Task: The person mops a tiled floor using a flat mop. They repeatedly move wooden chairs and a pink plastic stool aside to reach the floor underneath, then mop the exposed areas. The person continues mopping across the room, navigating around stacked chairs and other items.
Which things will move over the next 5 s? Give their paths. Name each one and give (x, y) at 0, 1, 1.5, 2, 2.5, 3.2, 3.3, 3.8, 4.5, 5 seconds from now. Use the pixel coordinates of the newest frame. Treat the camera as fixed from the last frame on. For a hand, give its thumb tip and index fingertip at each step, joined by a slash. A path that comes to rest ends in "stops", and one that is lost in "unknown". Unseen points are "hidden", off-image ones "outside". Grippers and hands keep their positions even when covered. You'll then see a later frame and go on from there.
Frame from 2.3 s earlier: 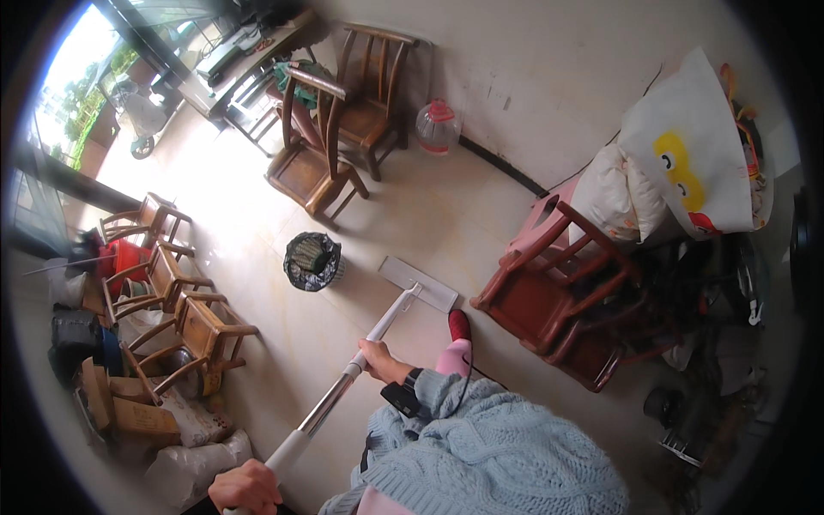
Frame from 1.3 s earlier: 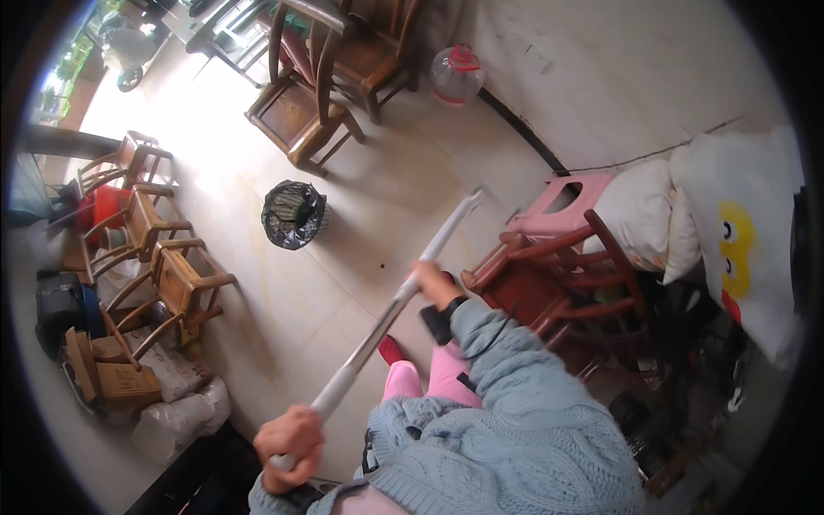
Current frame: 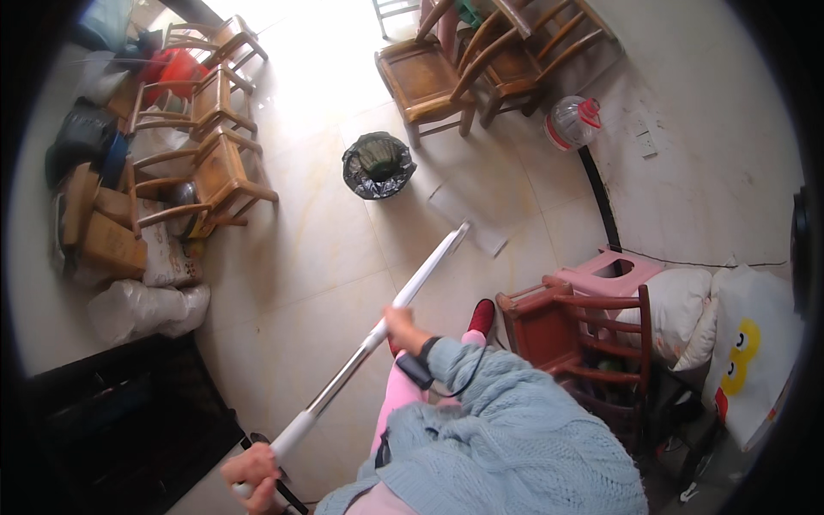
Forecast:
white flat mop with steel pole: (376, 337) (576, 353) (639, 228) (589, 312) (526, 410) (576, 398) (567, 409) (507, 398) (589, 279) (597, 281)
red-brown wooden chair: (566, 328) (566, 328) (566, 328) (566, 328) (567, 327) (544, 335) (538, 331) (562, 263) (603, 204) (609, 205)
left hand: (271, 476)/(259, 481) outside (670, 300)/(667, 313) (641, 430)/(617, 454) outside outside outside outside (716, 450)/(688, 479) (728, 447)/(691, 471)
right hand: (384, 307)/(388, 313) (508, 299)/(481, 308) (583, 205)/(577, 209) (528, 266)/(517, 276) (603, 343)/(601, 347) (599, 375)/(608, 370) (591, 371)/(601, 363) (628, 292)/(638, 281) (666, 204)/(669, 197) (642, 218)/(646, 207)

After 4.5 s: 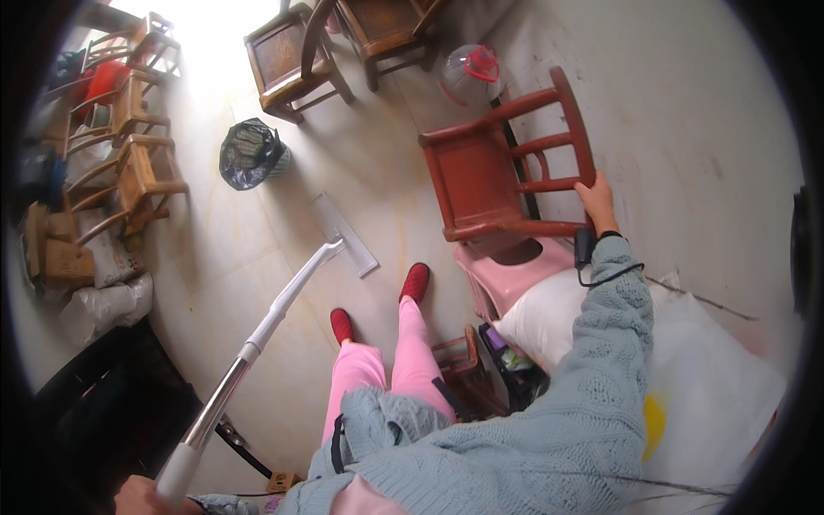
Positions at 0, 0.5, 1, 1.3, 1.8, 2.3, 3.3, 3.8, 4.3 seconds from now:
white flat mop with steel pole: (252, 349) (270, 351) (275, 420) (307, 484) (321, 458) (302, 490) (188, 425) (212, 386) (237, 409)
dark red worn wooden chair: (463, 376) (463, 376) (463, 376) (477, 381) (471, 370) (442, 389) (394, 195) (424, 152) (413, 154)
left hand: outside outside (157, 499)/(146, 480) outside outside outside outside/(180, 514) outside outside
right hand: (579, 182)/(588, 173) (541, 197)/(550, 184) (474, 419)/(480, 415) (512, 451)/(521, 448) (533, 424)/(545, 421) (463, 462)/(471, 459) (416, 242)/(436, 232) (499, 155)/(520, 140) (270, 344)/(275, 348)

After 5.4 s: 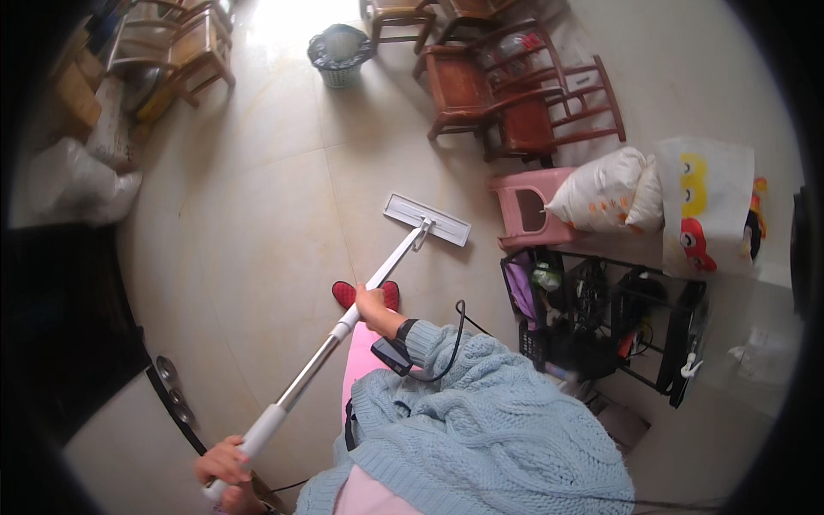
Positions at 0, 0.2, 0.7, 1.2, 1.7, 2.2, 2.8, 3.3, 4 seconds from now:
white flat mop with steel pole: (344, 328) (373, 323) (356, 326) (357, 296) (378, 279) (309, 304) (372, 292) (373, 291) (265, 340)
left hand: (236, 491)/(231, 484) (278, 489)/(285, 479) (279, 413)/(278, 399) (281, 343)/(282, 343) (312, 307)/(302, 308) (226, 340)/(219, 347) (296, 326)/(284, 331) (302, 332)/(292, 342) (187, 391)/(180, 393)
right hand: (358, 286)/(362, 298) (381, 285)/(394, 286) (375, 295)/(400, 290) (385, 275)/(407, 273) (409, 268)/(429, 269) (335, 281)/(360, 285) (399, 276)/(421, 280) (399, 269)/(421, 267) (292, 314)/(322, 315)

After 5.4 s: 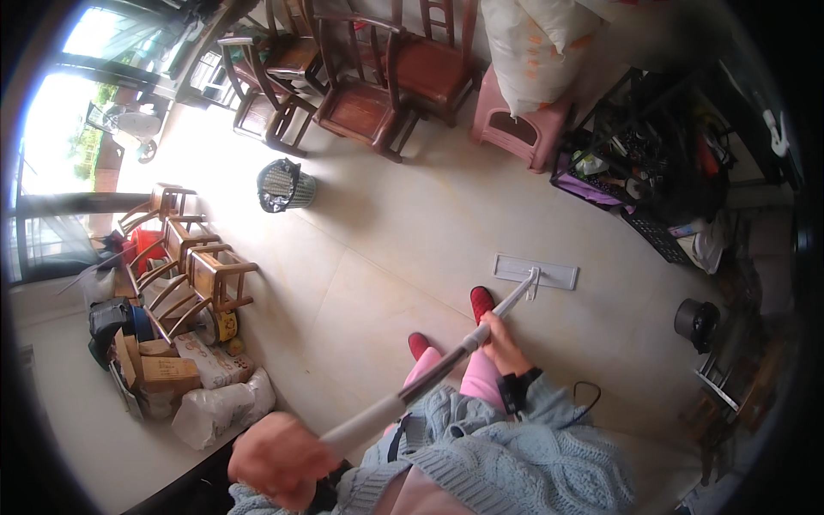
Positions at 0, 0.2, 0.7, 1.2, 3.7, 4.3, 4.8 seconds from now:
white flat mop with steel pole: (474, 339) (388, 355) (273, 315) (455, 382) (536, 346) (484, 399) (257, 385)
left hand: (297, 486)/(288, 479) (179, 459)/(182, 455) (168, 413)/(170, 413) (303, 407)/(309, 401) (367, 314)/(374, 321) (317, 401)/(324, 399) (178, 466)/(183, 465)
right hand: (482, 316)/(485, 323) (421, 318)/(419, 322) (289, 279)/(290, 283) (471, 360)/(477, 363) (521, 329)/(517, 335) (503, 374)/(501, 375) (271, 350)/(273, 350)

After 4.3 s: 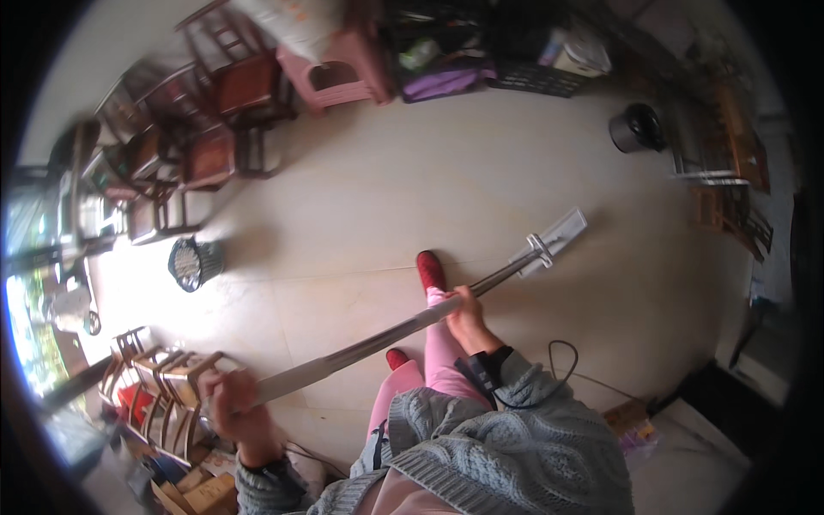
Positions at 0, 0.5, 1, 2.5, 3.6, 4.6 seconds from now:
white flat mop with steel pole: (431, 314) (247, 444) (294, 445) (393, 502) (435, 477) (395, 510)
left hand: (221, 394)/(227, 389) outside outside outside outside outside
right hand: (458, 288)/(457, 290) (248, 406)/(251, 407) (298, 398)/(300, 400) (385, 457)/(387, 456) (422, 455)/(424, 450) (394, 475)/(402, 475)

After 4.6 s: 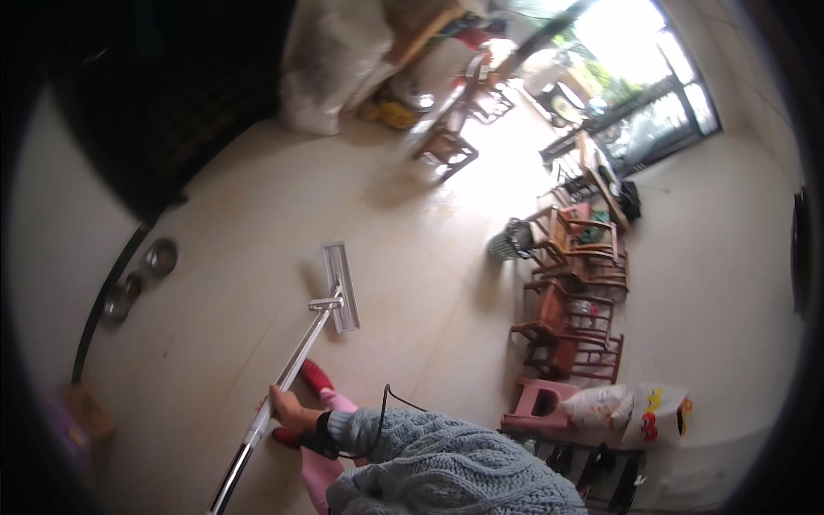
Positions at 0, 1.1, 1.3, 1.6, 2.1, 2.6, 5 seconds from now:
white flat mop with steel pole: (259, 425) (341, 185) (293, 214) (230, 250) (246, 420) outside (312, 496)
left hand: outside (299, 243)/(296, 253) (223, 303)/(225, 319) (205, 400)/(214, 406) outside outside outside
right hand: (272, 387)/(267, 396) (348, 184)/(345, 189) (306, 206)/(302, 215) (239, 230)/(239, 241) (242, 376)/(250, 382) outside (324, 451)/(321, 450)

